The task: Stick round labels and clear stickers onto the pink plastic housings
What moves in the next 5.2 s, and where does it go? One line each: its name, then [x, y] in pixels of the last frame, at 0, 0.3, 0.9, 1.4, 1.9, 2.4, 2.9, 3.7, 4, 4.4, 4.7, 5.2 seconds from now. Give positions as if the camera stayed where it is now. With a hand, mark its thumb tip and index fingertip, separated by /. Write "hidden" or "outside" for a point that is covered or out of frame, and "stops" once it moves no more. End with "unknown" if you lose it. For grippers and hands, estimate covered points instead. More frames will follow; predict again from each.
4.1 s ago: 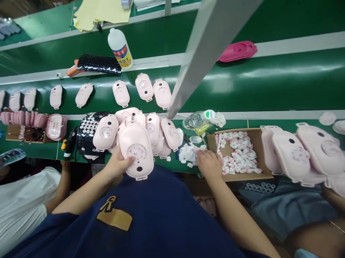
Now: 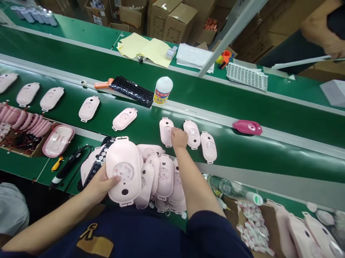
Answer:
pink plastic housing: [123, 171] [111, 168] [98, 180] [130, 184] [183, 229] [204, 248] [175, 221] [184, 222] [192, 229] [219, 254] outside outside
pink plastic housing: [125, 119] [125, 119] [119, 118] [171, 187] [189, 182] hidden hidden hidden [184, 194] stops
clear glue squeeze bottle: hidden hidden hidden hidden hidden hidden hidden [211, 190] [239, 228] outside outside outside
round patterned label: [170, 132] [169, 132] [181, 134] stops
left hand: [122, 175]/[119, 156] [110, 170]/[106, 156] [93, 186]/[96, 168] [131, 193]/[124, 165] [194, 249]/[175, 198] outside/[191, 214] [187, 244]/[167, 194] [192, 248]/[175, 199] [196, 255]/[183, 204] outside/[217, 228] outside/[224, 241] outside/[223, 249]
right hand: [172, 133]/[170, 130] [166, 144]/[167, 135] [132, 124]/[126, 119] [174, 197]/[163, 193] [177, 199]/[167, 184] outside/[215, 217] [217, 209]/[227, 205] [211, 196]/[211, 188] [229, 228]/[239, 221] outside outside outside

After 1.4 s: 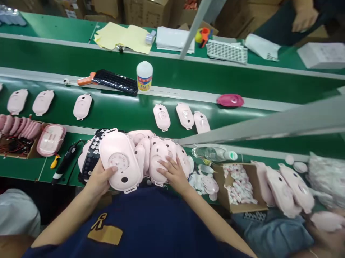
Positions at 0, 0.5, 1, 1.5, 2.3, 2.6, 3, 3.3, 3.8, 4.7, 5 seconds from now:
pink plastic housing: [120, 161] [168, 185] [185, 196] [162, 182] [169, 181] [176, 185] [195, 196] [198, 199] [197, 204] [203, 209] [205, 209]
pink plastic housing: [160, 161] [173, 152] hidden hidden hidden [165, 157] stops
clear glue squeeze bottle: hidden hidden hidden hidden [201, 162] [222, 183] outside outside outside outside outside
left hand: [120, 164]/[114, 147] [174, 195]/[161, 166] [190, 211]/[175, 175] [170, 194]/[155, 165] [174, 196]/[162, 167] [178, 201]/[169, 169] [186, 217]/[193, 178] [183, 222]/[198, 185] [181, 225]/[196, 190] [189, 231]/[203, 190] [193, 234]/[203, 190]
right hand: [166, 171]/[156, 169] [170, 172]/[159, 161] [194, 209]/[194, 172] [207, 176]/[215, 171] [201, 166]/[201, 160] [213, 185]/[222, 178] outside/[259, 245] outside/[258, 249] outside/[252, 246] outside outside

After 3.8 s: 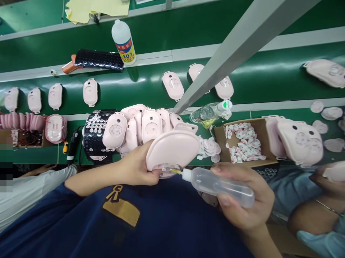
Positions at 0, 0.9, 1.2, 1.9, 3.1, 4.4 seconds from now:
pink plastic housing: [172, 152] [176, 154] [179, 155] [176, 152] [186, 155] [200, 164]
clear glue squeeze bottle: [219, 186] [228, 195] [233, 196] [239, 202] [300, 184] hidden
left hand: [157, 171]/[171, 140] [163, 174]/[176, 138] [166, 176]/[178, 139] [174, 164]/[168, 138] [192, 167]/[177, 142] [214, 173]/[187, 150]
right hand: [214, 187]/[214, 172] [221, 195]/[222, 183] [228, 198]/[227, 182] [227, 205]/[238, 189] [278, 181]/[286, 154] [229, 138]/[228, 134]

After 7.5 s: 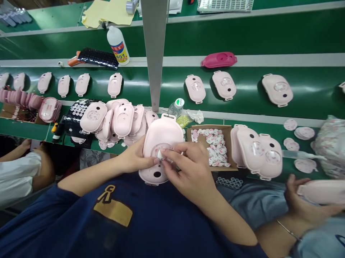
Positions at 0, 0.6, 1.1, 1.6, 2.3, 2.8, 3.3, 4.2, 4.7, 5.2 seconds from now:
pink plastic housing: [161, 150] [156, 154] [156, 158] [156, 156] [152, 155] [149, 156] [144, 156] [134, 71] [149, 76] [149, 76]
pink plastic housing: [115, 85] [115, 85] [115, 85] [115, 85] [115, 85] [115, 85] [115, 85] [115, 85] [135, 69] [112, 65]
small white cat charm: [161, 154] [155, 158] [155, 164] [155, 164] [149, 164] [146, 164] [139, 165] [134, 74] [150, 74] [150, 74]
left hand: [161, 161]/[162, 138] [153, 164]/[156, 137] [156, 174]/[159, 135] [154, 173]/[157, 141] [146, 167]/[153, 138] [144, 166]/[151, 139] [145, 172]/[151, 148] [139, 75]/[139, 73] [140, 76]/[137, 72] [116, 77]/[115, 72]
right hand: [168, 157]/[160, 153] [163, 167]/[185, 129] [163, 166]/[178, 130] [162, 165]/[178, 130] [159, 166]/[175, 134] [153, 167]/[172, 133] [149, 170]/[168, 139] [138, 144]/[143, 130] [174, 147]/[176, 143] [175, 144]/[174, 144]

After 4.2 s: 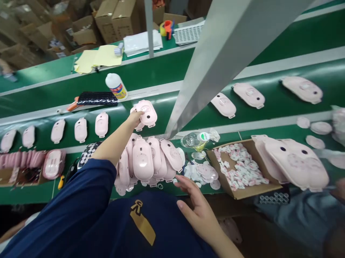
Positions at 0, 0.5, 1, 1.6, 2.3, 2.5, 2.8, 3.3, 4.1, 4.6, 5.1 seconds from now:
pink plastic housing: [147, 113] [163, 115] stops
pink plastic housing: [137, 122] [146, 115] [138, 129] [158, 183] [120, 216] [119, 206] [118, 212] [127, 190] [137, 178] [129, 178] [122, 183]
clear glue squeeze bottle: hidden hidden hidden hidden hidden hidden hidden hidden [210, 169] [176, 171] [165, 217]
small white cat charm: [147, 115] [163, 114] stops
round patterned label: hidden hidden hidden [169, 186] [150, 170] [140, 186] [139, 190] [137, 178] [147, 176] [143, 174] [137, 189]
left hand: [146, 110]/[145, 108] [145, 110]/[141, 107] [132, 125]/[128, 118] [154, 175]/[154, 151] [128, 196]/[144, 169] [128, 200]/[136, 163] [127, 202]/[141, 166] [131, 184]/[135, 154] [141, 180]/[139, 150] [137, 179]/[136, 150] [131, 194]/[130, 162]
right hand: [179, 198]/[178, 177] [205, 178]/[203, 171] [203, 173]/[200, 172] [179, 195]/[168, 190] [154, 169]/[156, 167] [151, 186]/[141, 185] [148, 193]/[138, 197] [174, 192]/[159, 185] [217, 173]/[218, 164] [170, 175]/[168, 164] [166, 214]/[150, 201]

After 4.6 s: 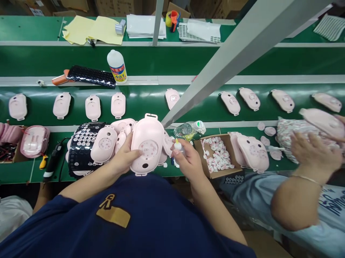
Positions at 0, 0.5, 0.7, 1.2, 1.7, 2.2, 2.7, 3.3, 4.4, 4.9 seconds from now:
clear glue squeeze bottle: [178, 148] [177, 176] [176, 180] [178, 181] [179, 180] [175, 173] [180, 179] [177, 174] [182, 181] [183, 181]
round patterned label: [149, 149] [147, 160] [147, 162] [149, 163] [150, 160] [148, 157] [146, 155] [148, 157] [150, 159] [150, 162]
left hand: [146, 151]/[141, 129] [142, 162]/[139, 137] [141, 165]/[141, 137] [142, 165]/[142, 138] [143, 163]/[142, 136] [141, 160]/[140, 135] [140, 157]/[136, 131] [143, 160]/[141, 135] [143, 164]/[142, 137] [143, 167]/[142, 140]
right hand: [173, 151]/[171, 143] [174, 176]/[167, 163] [174, 182]/[165, 168] [176, 182]/[168, 166] [177, 180]/[171, 167] [176, 176]/[168, 167] [175, 179]/[172, 178] [174, 175]/[166, 176] [178, 180]/[174, 168] [181, 179]/[175, 171]

